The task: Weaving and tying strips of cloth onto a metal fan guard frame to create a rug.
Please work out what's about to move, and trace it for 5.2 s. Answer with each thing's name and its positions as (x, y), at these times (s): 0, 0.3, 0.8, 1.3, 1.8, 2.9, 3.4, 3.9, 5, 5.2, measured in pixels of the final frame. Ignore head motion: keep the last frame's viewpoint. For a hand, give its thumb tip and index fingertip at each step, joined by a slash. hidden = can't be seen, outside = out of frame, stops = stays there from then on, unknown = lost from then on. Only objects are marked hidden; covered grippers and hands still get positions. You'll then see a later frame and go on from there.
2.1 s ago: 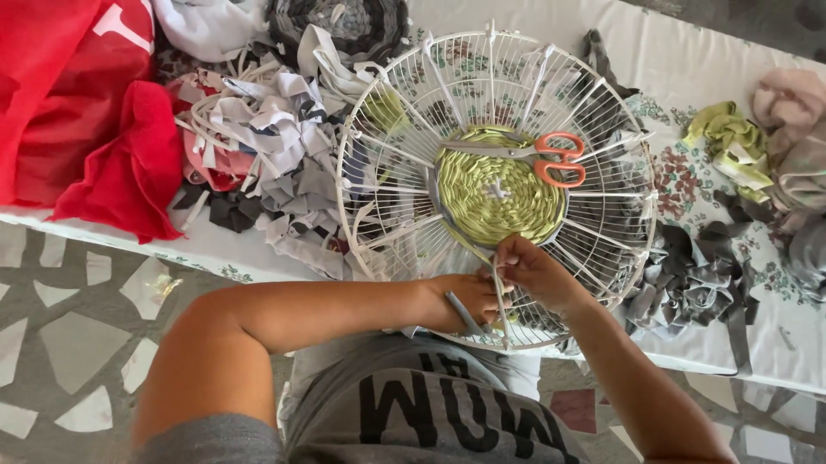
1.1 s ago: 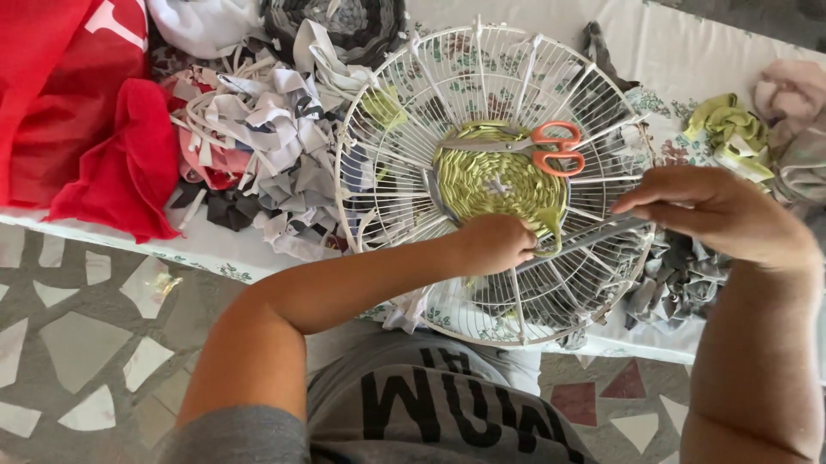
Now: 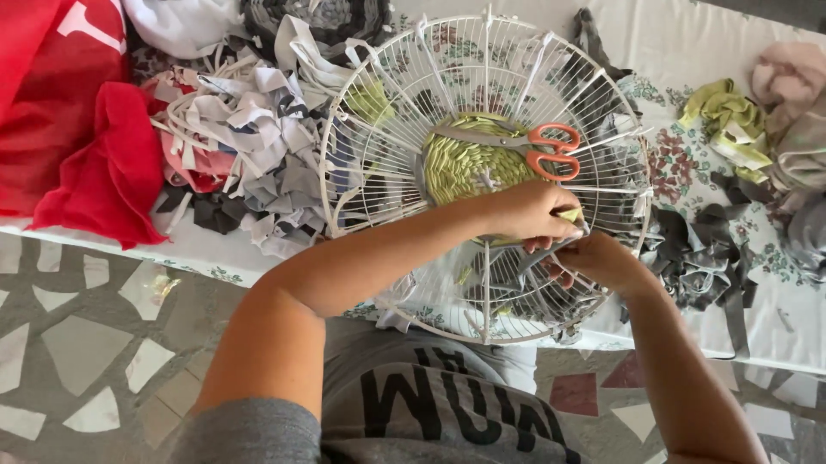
white wire fan guard with green woven center: (485, 179) (485, 177) (485, 176) (485, 175) (485, 175) (485, 175) (485, 175) (485, 175) (487, 163) (496, 158)
gray cloth strip: (541, 256) (524, 261) (511, 260) (512, 257) (515, 264) (538, 253) (605, 201) (548, 253) (557, 241) (559, 251)
lime green cloth strip: (568, 215) (546, 229) (515, 249) (523, 238) (537, 238) (533, 239) (531, 243) (530, 246) hidden hidden
left hand: (569, 228)/(578, 216) (524, 252)/(525, 251) (497, 247)/(527, 231) (498, 243)/(529, 230) (506, 245)/(535, 227) (501, 247)/(536, 231) (496, 247)/(519, 256) (505, 257)/(520, 257) (446, 310)/(474, 306) (427, 289)/(447, 294)
right hand: (550, 256)/(547, 265) (540, 266)/(528, 240) (533, 254)/(526, 239) (528, 255)/(526, 243) (552, 240)/(551, 238) (577, 234)/(577, 223) (672, 166)/(684, 155) (536, 255)/(530, 242) (525, 217)/(524, 209) (524, 218)/(523, 214)

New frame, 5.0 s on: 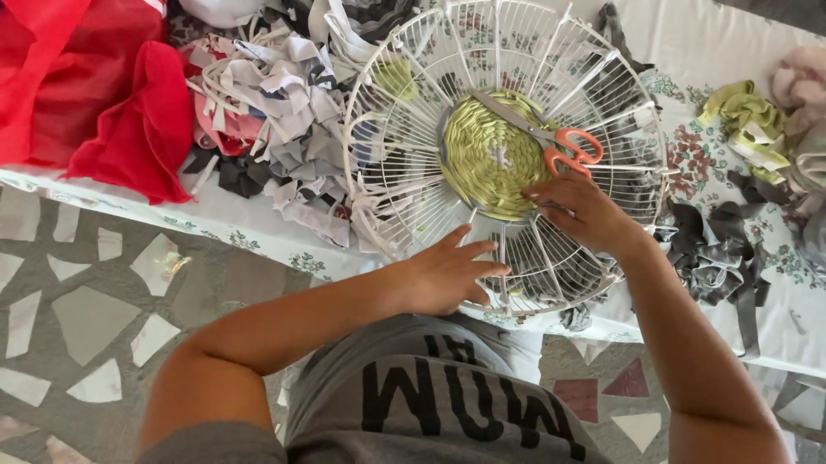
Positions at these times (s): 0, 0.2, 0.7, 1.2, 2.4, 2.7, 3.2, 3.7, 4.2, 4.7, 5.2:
white wire fan guard with green woven center: (502, 157) (511, 153) (523, 146) (517, 151) (527, 158) (535, 158) (537, 159) (538, 153) (515, 151) stops
gray cloth strip: (568, 238) (569, 249) (533, 251) (530, 225) (509, 249) (519, 251) (515, 246) (511, 242) (506, 237) (504, 245) (504, 245)
white cloth strip: hidden hidden hidden hidden hidden hidden (367, 122) (384, 117) (540, 185) (535, 168) (546, 170)
left hand: (451, 302)/(480, 300) (434, 280)/(454, 286) (475, 200)/(480, 188) (491, 217)/(491, 204) (483, 225)/(485, 217) (490, 210)/(491, 209) (483, 214)/(484, 209) (491, 219)/(491, 210) (486, 235)/(503, 222) (528, 173)/(525, 161) (545, 217)/(554, 128)
right hand: (537, 213)/(536, 205) (536, 215)/(535, 210) (512, 194)/(513, 186) (559, 247)/(552, 238) (501, 222)/(502, 215) (453, 180)/(452, 174) (357, 126)/(353, 114) (394, 123)/(389, 117) (588, 169)/(580, 162) (569, 163)/(547, 146) (589, 170)/(575, 183)

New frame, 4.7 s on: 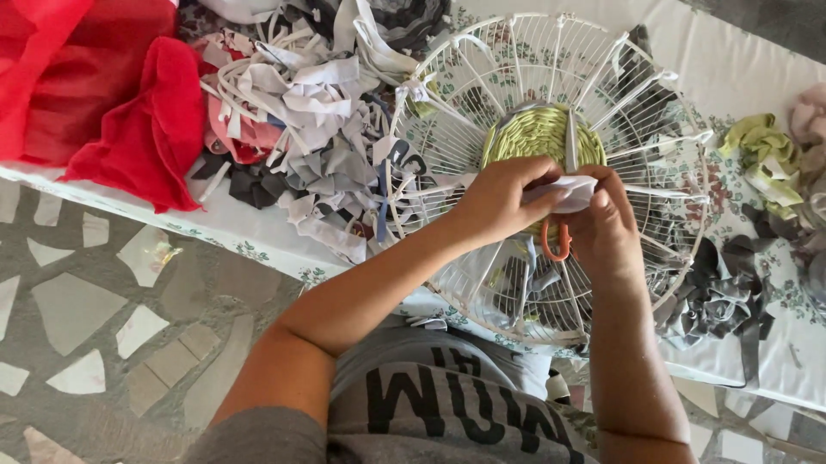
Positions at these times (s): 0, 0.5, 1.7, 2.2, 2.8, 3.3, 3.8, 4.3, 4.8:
orange-handled scissors: (570, 193) (570, 193) (570, 195) (589, 226) (594, 163) (576, 178) (631, 150) (617, 151) (611, 153)
white cloth strip: (565, 195) (576, 198) (512, 160) (514, 192) (521, 212) (524, 213) (550, 196) (549, 219) (548, 209)
left hand: (558, 199)/(556, 187) (576, 245)/(591, 159) (512, 147)/(510, 126) (520, 178)/(523, 168) (532, 213)/(531, 196) (537, 219)/(540, 194) (531, 206)/(530, 207) (562, 213)/(556, 213) (563, 222)/(562, 191)
right hand: (602, 194)/(576, 173) (616, 200)/(601, 212) (552, 238)/(571, 209) (590, 269)/(604, 224) (541, 214)/(577, 166) (542, 213)/(578, 172) (581, 189)/(611, 157) (577, 205)/(587, 159) (577, 204)/(587, 153)

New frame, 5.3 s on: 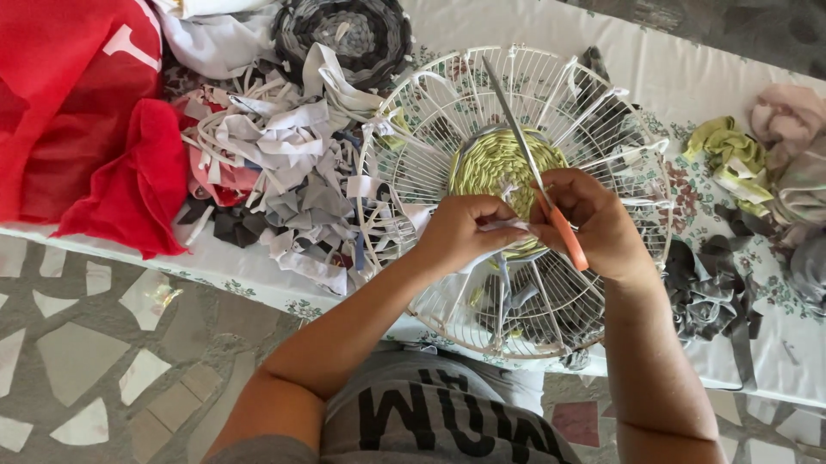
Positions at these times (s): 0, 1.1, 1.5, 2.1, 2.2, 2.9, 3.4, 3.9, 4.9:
orange-handled scissors: (539, 187) (565, 218) (543, 236) (540, 245) (542, 246) (538, 259) (534, 259) (528, 264) (556, 204)
white cloth strip: (503, 229) (492, 230) (473, 224) (466, 234) (466, 235) (464, 240) (461, 239) (463, 247) (361, 142)
left hand: (519, 237)/(513, 228) (511, 224)/(512, 221) (491, 208)/(491, 203) (490, 215)/(483, 214) (489, 215)/(483, 215) (488, 229)/(500, 207) (484, 227)/(495, 208) (485, 236)/(494, 219) (349, 108)/(336, 99)
right hand: (530, 239)/(538, 182) (550, 264)/(562, 202) (547, 280)/(554, 226) (546, 284)/(546, 239) (547, 287)/(544, 241) (559, 298)/(534, 264) (556, 300)/(528, 270) (547, 305)/(523, 272) (559, 236)/(571, 206)

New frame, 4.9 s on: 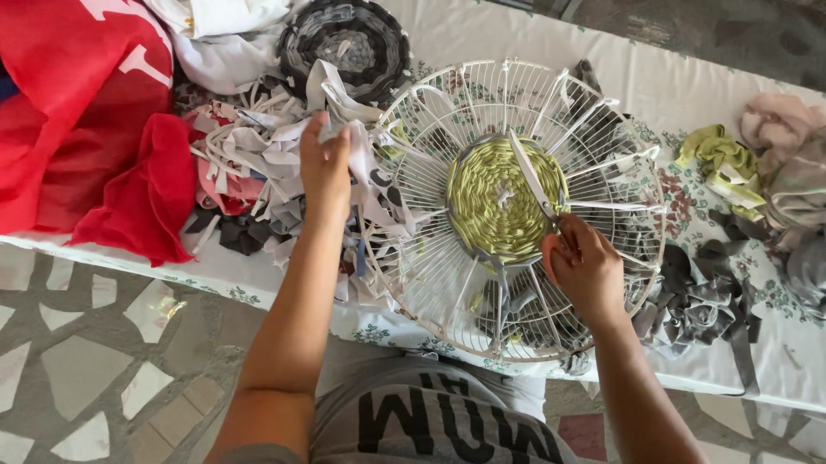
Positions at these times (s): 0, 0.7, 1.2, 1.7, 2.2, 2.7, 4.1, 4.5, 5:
orange-handled scissors: (550, 214) (534, 213) (534, 213) (534, 213) (534, 213) (534, 213) (536, 215) (542, 220) (523, 253)
white cloth strip: (360, 157) (494, 249) (490, 255) (468, 247) (495, 233) (495, 239) (480, 253) (475, 243) (472, 231)
left hand: (348, 125)/(336, 117) (489, 242)/(499, 220) (482, 242)/(487, 241) (469, 222)/(480, 215) (490, 237)/(499, 221) (488, 243)/(494, 233) (486, 244)/(488, 239) (480, 237)/(481, 233) (470, 231)/(472, 224)
right hand: (555, 246)/(565, 216) (509, 253)/(512, 231) (501, 246)/(506, 223) (480, 274)/(477, 255) (499, 245)/(510, 232) (502, 240)/(505, 239) (549, 259)/(551, 223) (554, 261)/(549, 228) (536, 308)/(536, 249)

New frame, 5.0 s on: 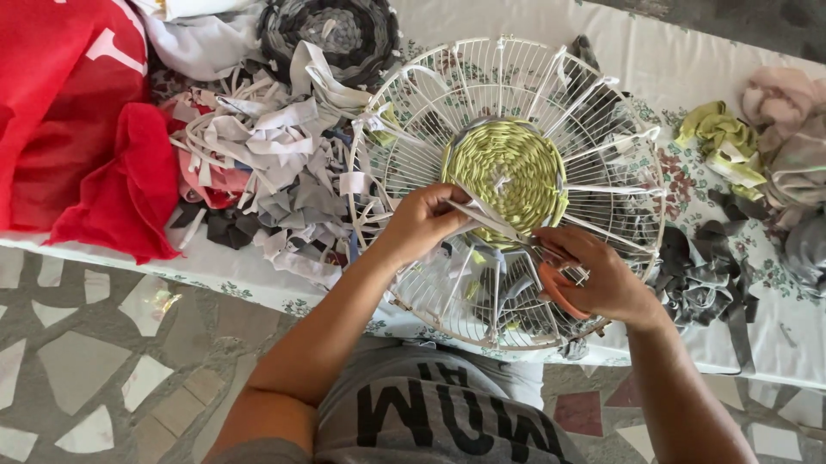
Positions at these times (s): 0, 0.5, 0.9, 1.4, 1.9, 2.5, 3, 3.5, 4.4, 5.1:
orange-handled scissors: (524, 238) (523, 236) (521, 236) (518, 236) (516, 238) (520, 237) (566, 186) (549, 194) stops
lime green cloth strip: (472, 287) (472, 287) (472, 287) (472, 287) (472, 287) (472, 287) (472, 287) (472, 287) (482, 232) (507, 242)
white cloth strip: (472, 217) (471, 215) (470, 215) (468, 213) (470, 217) (476, 221) (442, 232) (449, 235) (470, 232) (488, 251)
left hand: (470, 216)/(472, 209) (469, 217)/(473, 210) (472, 216)/(471, 211) (468, 215)/(471, 207) (479, 210)/(482, 203) (481, 203)/(483, 198) (449, 210)/(438, 223) (447, 241)/(449, 232) (465, 228)/(466, 222) (491, 240)/(496, 233)
right hand: (537, 295)/(537, 234) (537, 275)/(535, 225) (538, 274)/(534, 227) (542, 269)/(530, 227) (533, 273)/(528, 234) (516, 271)/(531, 241) (574, 224)/(590, 196) (485, 253)/(487, 244) (485, 244)/(484, 221) (507, 251)/(510, 237)

